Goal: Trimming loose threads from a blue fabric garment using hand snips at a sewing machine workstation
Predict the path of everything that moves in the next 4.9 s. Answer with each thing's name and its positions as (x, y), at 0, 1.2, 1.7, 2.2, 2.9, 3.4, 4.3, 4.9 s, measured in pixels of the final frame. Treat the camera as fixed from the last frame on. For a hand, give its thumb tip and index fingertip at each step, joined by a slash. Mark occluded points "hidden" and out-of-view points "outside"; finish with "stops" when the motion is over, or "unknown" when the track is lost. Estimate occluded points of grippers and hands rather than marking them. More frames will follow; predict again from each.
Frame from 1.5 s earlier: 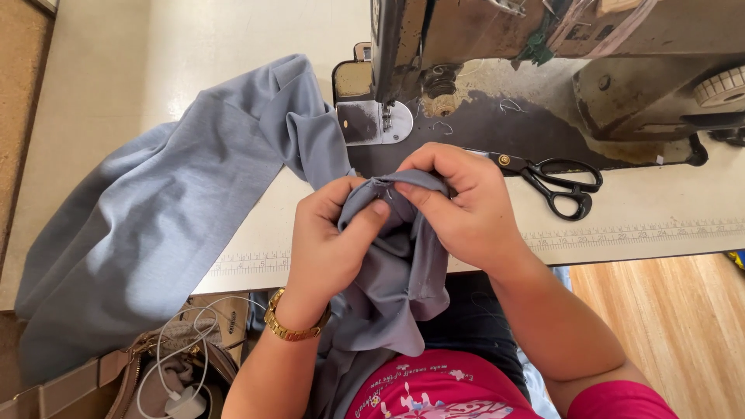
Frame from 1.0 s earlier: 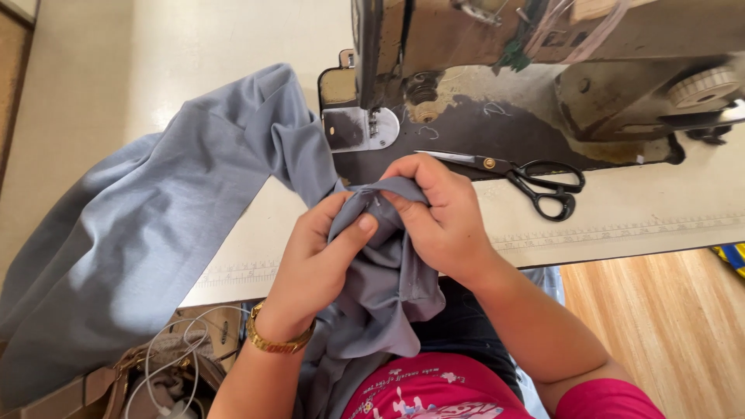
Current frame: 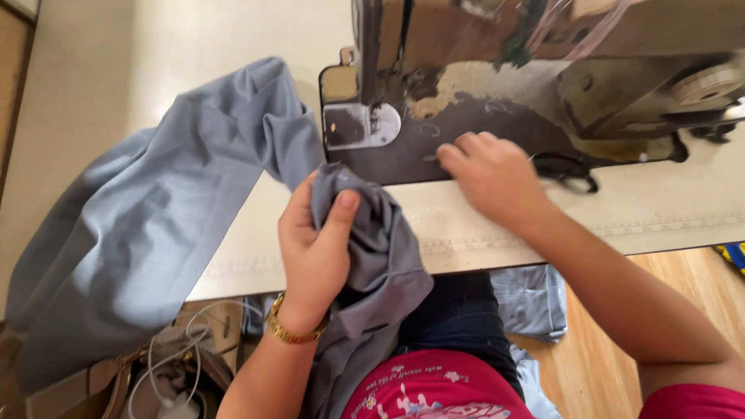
black-handled tailor scissors: (538, 166) (536, 238) (514, 235) (460, 196) (518, 246) (524, 247) (529, 251) (507, 206)
left hand: (348, 194)/(344, 178) (370, 205)/(369, 201) (373, 206)/(374, 199) (373, 224)/(374, 216) (364, 201)/(373, 192) (367, 203)/(377, 195) (375, 206)/(380, 201) (379, 215)/(374, 225)
right hand: (460, 161)/(447, 155) (425, 202)/(385, 188) (416, 201)/(387, 185) (395, 195)/(391, 201) (424, 205)/(389, 187) (430, 206)/(387, 186) (416, 209)/(394, 178) (413, 189)/(408, 186)

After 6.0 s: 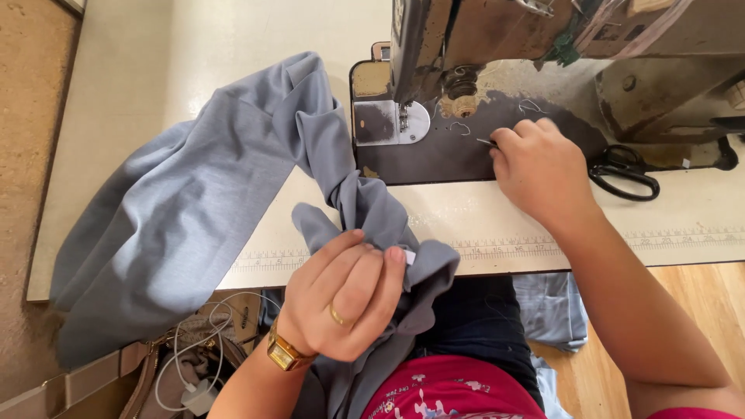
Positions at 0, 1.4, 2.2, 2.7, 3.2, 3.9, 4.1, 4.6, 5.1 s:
blue-gray fabric garment: (254, 169) (219, 172) (223, 180) (228, 173) (241, 159) (244, 163) (246, 161) (239, 160) (242, 165)
black-handled tailor scissors: (584, 166) (570, 167) (570, 167) (570, 167) (570, 167) (586, 163) (592, 168) (477, 262) (514, 254)
small white tag: (409, 256) hidden (684, 158) stops
left hand: (388, 260)/(396, 255) (358, 175)/(347, 161) (404, 182)/(391, 196) (393, 188)/(398, 198) (401, 201)/(400, 218) (393, 201)/(394, 216) (395, 190)/(398, 204) (395, 196)/(393, 207) (391, 204)/(393, 211)
right hand: (498, 150)/(500, 142) (698, 158)/(689, 155) (397, 206)/(407, 160) (419, 164)/(409, 174) (407, 200)/(414, 219) (529, 150)/(525, 138) (537, 152)/(514, 127) (423, 257)/(395, 215) (452, 237)/(414, 192)

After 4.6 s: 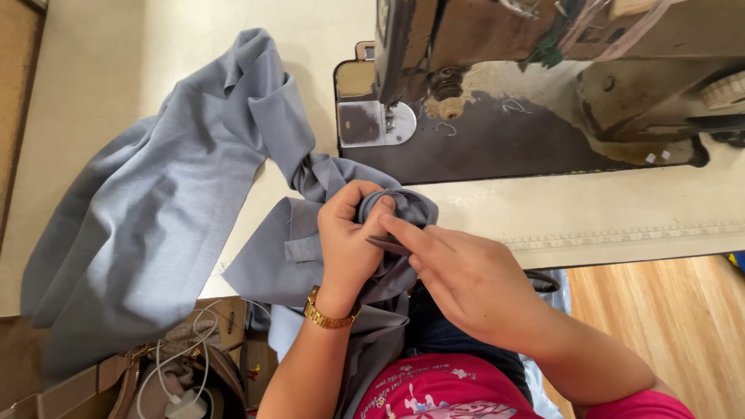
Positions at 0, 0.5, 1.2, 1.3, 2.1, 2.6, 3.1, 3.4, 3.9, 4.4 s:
black-handled tailor scissors: (471, 265) (506, 255) (518, 259) (519, 260) (527, 245) (526, 244) (471, 214) (478, 191) (525, 231) (522, 223)
left hand: (386, 200)/(385, 211) (382, 207)/(384, 214) (388, 207)/(380, 221) (388, 209)/(379, 223) (387, 211)/(385, 219) (390, 214)/(388, 218) (382, 207)/(383, 224) (386, 208)/(391, 220) (391, 210)/(392, 214) (383, 213)/(392, 219)
right hand: (417, 261)/(387, 219) (444, 239)/(406, 195) (445, 241)/(406, 197) (446, 240)/(408, 193) (449, 228)/(408, 195) (454, 224)/(408, 194) (409, 216)/(415, 206) (417, 188)/(424, 185) (463, 224)/(410, 200) (458, 224)/(423, 204)

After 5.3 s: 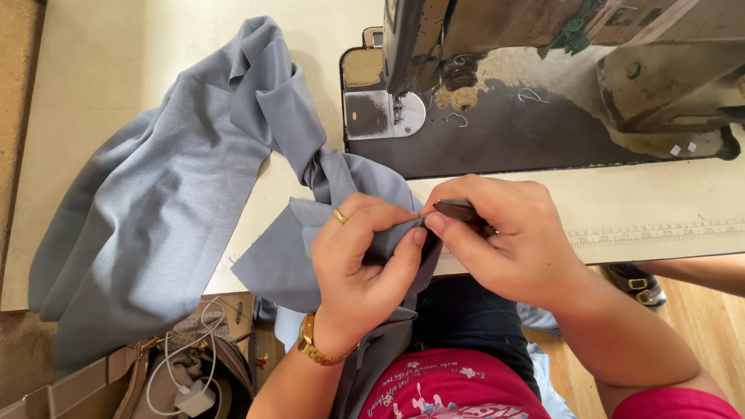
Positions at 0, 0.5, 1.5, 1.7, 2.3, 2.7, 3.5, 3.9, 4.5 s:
blue-gray fabric garment: (233, 161) (235, 159) (232, 161) (231, 161) (234, 164) (237, 165) (238, 168) (235, 177) (238, 176)
black-handled tailor scissors: (495, 223) (544, 262) (503, 232) (492, 222) (490, 231) (502, 218) (477, 246) (477, 244) (477, 273)
left hand: (416, 225)/(411, 220) (404, 214)/(404, 217) (418, 220)/(422, 218) (420, 230)/(418, 227) (412, 230)/(406, 232) (409, 240)/(410, 241) (400, 244)/(402, 224) (394, 254)/(387, 260) (389, 250)/(388, 249)
right hand: (438, 216)/(434, 214) (475, 242)/(425, 206) (447, 222)/(449, 214) (449, 220)/(452, 226) (445, 230)/(447, 235) (463, 214)/(463, 224) (429, 246)/(421, 247) (417, 251)/(426, 248) (445, 273)/(410, 232)

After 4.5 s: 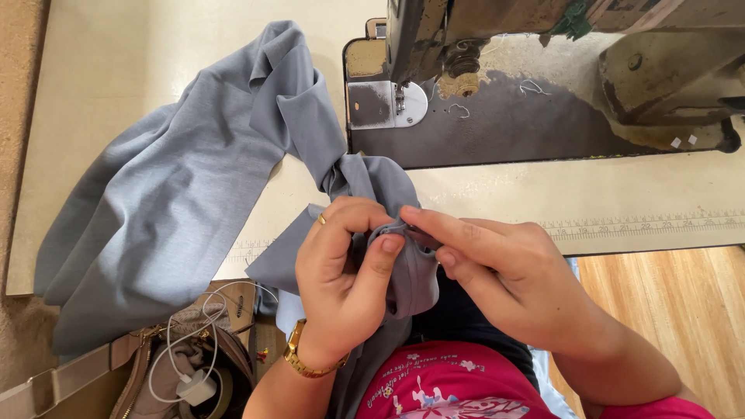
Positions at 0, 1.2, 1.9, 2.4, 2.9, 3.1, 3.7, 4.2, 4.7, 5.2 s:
blue-gray fabric garment: (242, 161) (245, 160) (242, 161) (222, 163) (201, 163) (201, 163) (201, 163) (201, 163) (187, 173) (166, 173)
black-handled tailor scissors: (477, 256) (486, 236) (492, 215) (577, 144) (586, 148) stops
left hand: (391, 232)/(389, 232) (423, 231)/(415, 236) (383, 196)/(387, 190) (214, 30)/(189, 14) (105, 143)/(75, 122) (189, 143)/(155, 120) (196, 202)/(102, 150) (180, 240)/(74, 174) (306, 182)/(284, 190) (270, 145)/(253, 137)
right hand: (446, 257)/(412, 216) (478, 233)/(461, 239) (476, 224)/(470, 231) (508, 134)/(508, 121) (514, 139)/(520, 129) (517, 140)/(522, 129) (515, 141)/(520, 129) (524, 143)/(520, 129) stops

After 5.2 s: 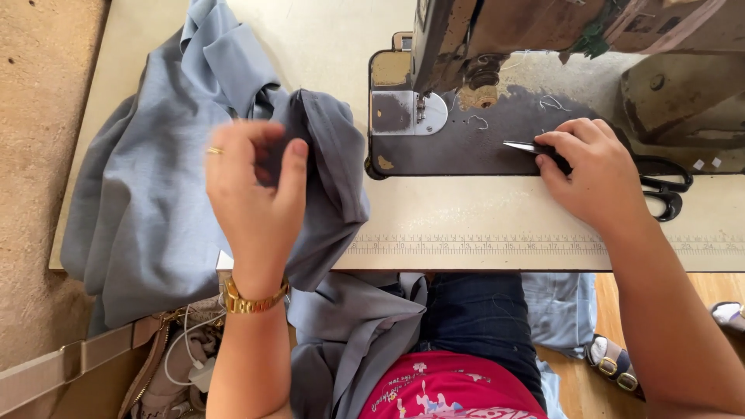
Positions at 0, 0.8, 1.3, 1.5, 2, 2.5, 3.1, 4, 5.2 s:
blue-gray fabric garment: (204, 163) (248, 151) (251, 151) (251, 152) (251, 155) (250, 159) (252, 160) (254, 167) (231, 186)
left hand: (297, 143)/(282, 135) (399, 186)/(393, 172) (381, 184)/(397, 178) (388, 190)/(405, 183) (397, 194)/(398, 190) (405, 198)/(402, 195) (416, 205)/(415, 197) (364, 175)/(368, 184) (403, 210)/(400, 224)
right hand: (544, 155)/(540, 140) (420, 203)/(435, 170) (432, 211)/(428, 207) (447, 203)/(428, 177) (422, 179)/(417, 175) (430, 179)/(426, 180) (450, 185)/(440, 196) (445, 221)/(463, 203) (424, 197)/(421, 204)

